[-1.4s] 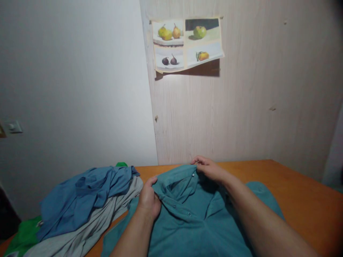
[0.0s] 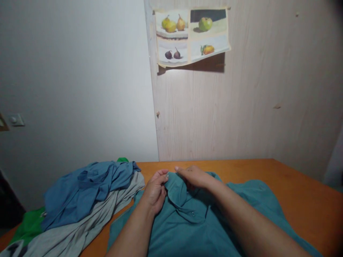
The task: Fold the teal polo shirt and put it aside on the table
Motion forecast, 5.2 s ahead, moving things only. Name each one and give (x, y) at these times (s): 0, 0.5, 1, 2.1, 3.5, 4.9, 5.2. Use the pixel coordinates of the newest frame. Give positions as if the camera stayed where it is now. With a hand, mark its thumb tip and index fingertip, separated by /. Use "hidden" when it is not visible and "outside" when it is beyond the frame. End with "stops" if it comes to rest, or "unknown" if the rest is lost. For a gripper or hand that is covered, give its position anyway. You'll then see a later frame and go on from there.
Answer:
teal polo shirt: (192, 228) (191, 230) (187, 230) (193, 231) (202, 238) (211, 236) (210, 232)
left hand: (170, 180)/(167, 172) (166, 180)/(166, 176) (146, 177)/(144, 179) (181, 179)/(181, 178) (203, 213)/(201, 196) (204, 208)/(202, 197) (205, 208)/(201, 196)
right hand: (176, 169)/(185, 184) (188, 170)/(189, 172) (189, 166)/(190, 170) (180, 170)/(184, 177) (212, 162)/(216, 165) unknown

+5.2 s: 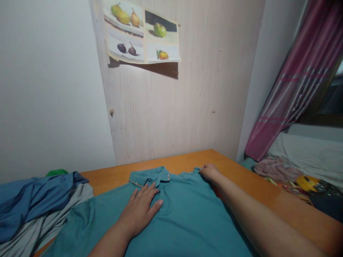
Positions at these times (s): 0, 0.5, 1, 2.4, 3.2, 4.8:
teal polo shirt: (166, 223) (163, 229) (163, 232) (167, 232) (169, 228) (168, 228)
right hand: (200, 170)/(202, 171) (195, 187)/(195, 189) (198, 221)/(192, 214) (229, 184)/(230, 189) (196, 182)/(204, 183) (215, 198)/(204, 200)

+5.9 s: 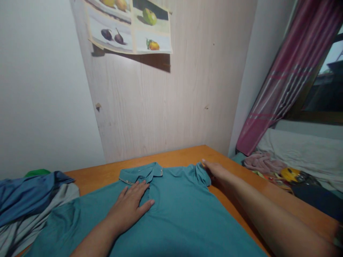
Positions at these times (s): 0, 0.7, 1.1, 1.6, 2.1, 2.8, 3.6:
teal polo shirt: (159, 222) (157, 221) (157, 222) (158, 220) (158, 220) (149, 229) (138, 247)

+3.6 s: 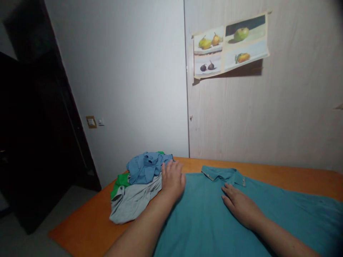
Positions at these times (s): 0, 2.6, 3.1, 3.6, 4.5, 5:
teal polo shirt: (222, 225) (242, 249) (241, 248) (238, 248) (235, 249) (235, 248)
left hand: (184, 176)/(183, 166) (184, 190)/(186, 190) (184, 191)/(186, 189) (155, 179)/(155, 182) (161, 182)/(161, 187) (160, 191)/(164, 186)
right hand: (223, 198)/(222, 189) (234, 205)/(231, 195) stops

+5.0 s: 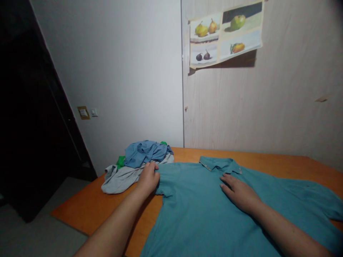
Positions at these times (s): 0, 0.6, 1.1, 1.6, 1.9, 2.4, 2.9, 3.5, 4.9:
teal polo shirt: (220, 218) (222, 219) (223, 217) (225, 211) (223, 205) (224, 205) (225, 204) (226, 201) (224, 205)
left hand: (156, 176)/(159, 171) (156, 187)/(158, 182) (186, 186)/(186, 179) (213, 172)/(214, 173) (217, 171)/(220, 171) (222, 173)/(221, 171) (221, 173)/(221, 171) stops
right hand: (222, 186)/(220, 179) (222, 186)/(220, 178) (222, 185)/(220, 178) (221, 185)/(219, 177) (224, 184)/(217, 177) (240, 173)/(237, 169) (233, 173)/(229, 166) (226, 164)/(223, 161) (229, 168)/(224, 166)

